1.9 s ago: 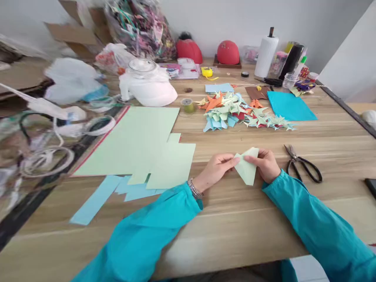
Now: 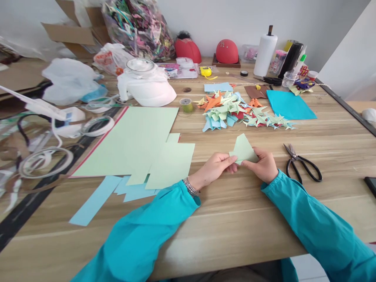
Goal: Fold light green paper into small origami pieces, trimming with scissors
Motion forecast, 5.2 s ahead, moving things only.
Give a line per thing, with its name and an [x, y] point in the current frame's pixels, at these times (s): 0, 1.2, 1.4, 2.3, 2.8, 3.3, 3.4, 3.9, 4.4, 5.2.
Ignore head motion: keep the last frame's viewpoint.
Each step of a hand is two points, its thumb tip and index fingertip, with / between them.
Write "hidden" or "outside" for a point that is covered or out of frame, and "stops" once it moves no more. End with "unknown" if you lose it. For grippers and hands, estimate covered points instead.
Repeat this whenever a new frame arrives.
light green folded origami paper: [244, 150] [241, 147] [239, 146] [235, 148] [232, 147] [231, 147] [233, 148] stops
right hand: [239, 161]/[244, 160] [244, 156]/[243, 157] [246, 153]/[244, 146] [242, 154]/[241, 162] [241, 157]/[241, 160] [238, 161]/[241, 159] [239, 159]/[241, 160] [242, 155]/[243, 159] [243, 153]/[244, 163] [239, 159]/[243, 163]

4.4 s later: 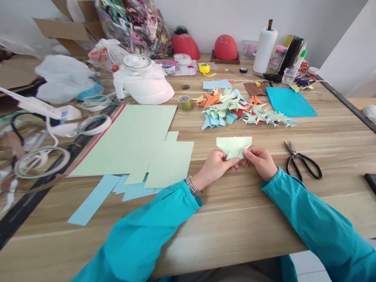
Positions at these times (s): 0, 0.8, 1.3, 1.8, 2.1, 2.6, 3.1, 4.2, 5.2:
light green folded origami paper: [234, 146] [235, 146] [238, 146] [240, 150] [241, 150] [240, 149] [237, 145] [241, 149] [243, 146]
left hand: [241, 159]/[239, 167] [243, 159]/[239, 168] [243, 161]/[239, 168] [241, 165]/[238, 172] [242, 166]/[239, 172] [243, 165]/[241, 171] [243, 161]/[238, 167] [244, 167]/[238, 173] [242, 164]/[239, 169]
right hand: [242, 151]/[244, 161] [239, 156]/[242, 161] [240, 157]/[244, 161] [240, 158]/[240, 158] [241, 156]/[243, 159] [237, 160]/[240, 165] [238, 158]/[242, 163] [237, 162]/[242, 171] [238, 158]/[245, 168]

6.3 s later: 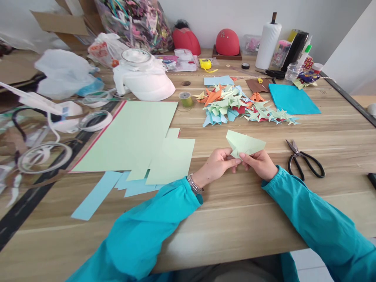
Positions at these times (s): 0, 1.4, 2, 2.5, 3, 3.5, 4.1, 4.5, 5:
light green folded origami paper: [244, 143] [242, 152] [245, 142] [245, 142] [239, 155] [239, 158] [240, 159] [241, 158] [238, 156]
left hand: [244, 161]/[241, 163] [241, 156]/[241, 163] [235, 147]/[234, 142] [234, 153]/[239, 151] [233, 149]/[234, 142] [238, 152]/[235, 142] [234, 148]/[234, 139] [237, 154]/[240, 147] [234, 154]/[239, 145]
right hand: [240, 155]/[243, 165] [241, 156]/[235, 158] [242, 150]/[244, 163] [245, 148]/[243, 164] [255, 143]/[254, 140] [243, 151]/[244, 145] [243, 151]/[246, 149] [244, 151]/[246, 150] [244, 154]/[243, 149]

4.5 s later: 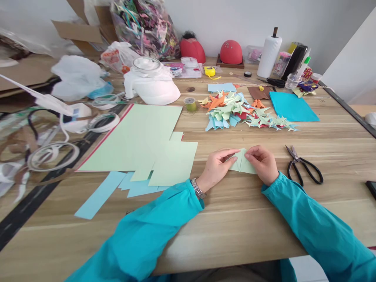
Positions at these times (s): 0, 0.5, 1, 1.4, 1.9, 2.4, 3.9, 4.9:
left hand: [238, 158]/[241, 151] [235, 159]/[240, 149] [240, 158]/[239, 154] [241, 158]/[239, 158] [238, 154]/[239, 148] [239, 156]/[239, 149] [241, 155]/[237, 165] [244, 159]/[236, 167]
right hand: [245, 155]/[247, 155] [245, 159]/[244, 154] [242, 160]/[243, 155] [243, 156]/[242, 158] [243, 155]/[246, 153] [243, 156]/[244, 159] [244, 156]/[245, 163] [240, 160]/[245, 166]

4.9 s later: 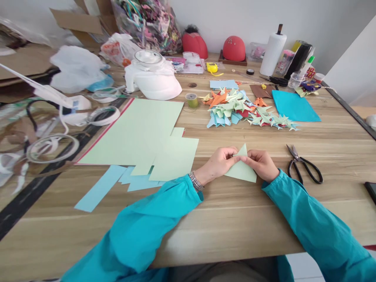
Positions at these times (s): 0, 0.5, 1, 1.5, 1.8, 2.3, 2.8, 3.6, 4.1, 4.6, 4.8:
left hand: [245, 156]/[236, 164] [248, 157]/[236, 162] [245, 146]/[234, 157] [242, 145]/[233, 155] [243, 145]/[233, 156] [245, 148]/[237, 157] [241, 147]/[233, 155] [242, 154]/[240, 156] [243, 155]/[240, 159] [244, 153]/[243, 155] [243, 153]/[238, 156]
right hand: [241, 158]/[245, 164] [240, 163]/[246, 166] [238, 160]/[246, 166] [237, 160]/[244, 166] [238, 160]/[247, 167] [246, 149]/[247, 160] [239, 150]/[241, 156] [241, 149]/[247, 160] [242, 152]/[246, 161] stops

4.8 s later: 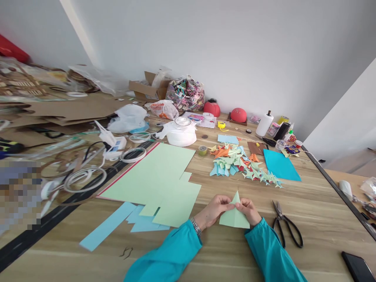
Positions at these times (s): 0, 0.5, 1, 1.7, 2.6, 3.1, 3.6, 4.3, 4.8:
light green folded origami paper: [235, 215] [235, 212] [233, 216] [235, 202] [240, 202] [238, 203] [238, 199] [237, 202] [237, 204]
left hand: [236, 206]/[231, 208] [235, 204]/[228, 208] [235, 203]/[232, 206] [232, 194]/[230, 195] [235, 207]/[236, 195] [236, 204]/[235, 202] [233, 199]/[232, 200] [235, 200]/[233, 202] [234, 201]/[232, 203]
right hand: [236, 204]/[239, 212] [237, 201]/[240, 208] [234, 206]/[239, 213] [233, 201]/[234, 195] [237, 200]/[238, 199] [240, 199]/[234, 201] [234, 201]/[235, 202] [235, 200]/[236, 205] [241, 195]/[234, 201]

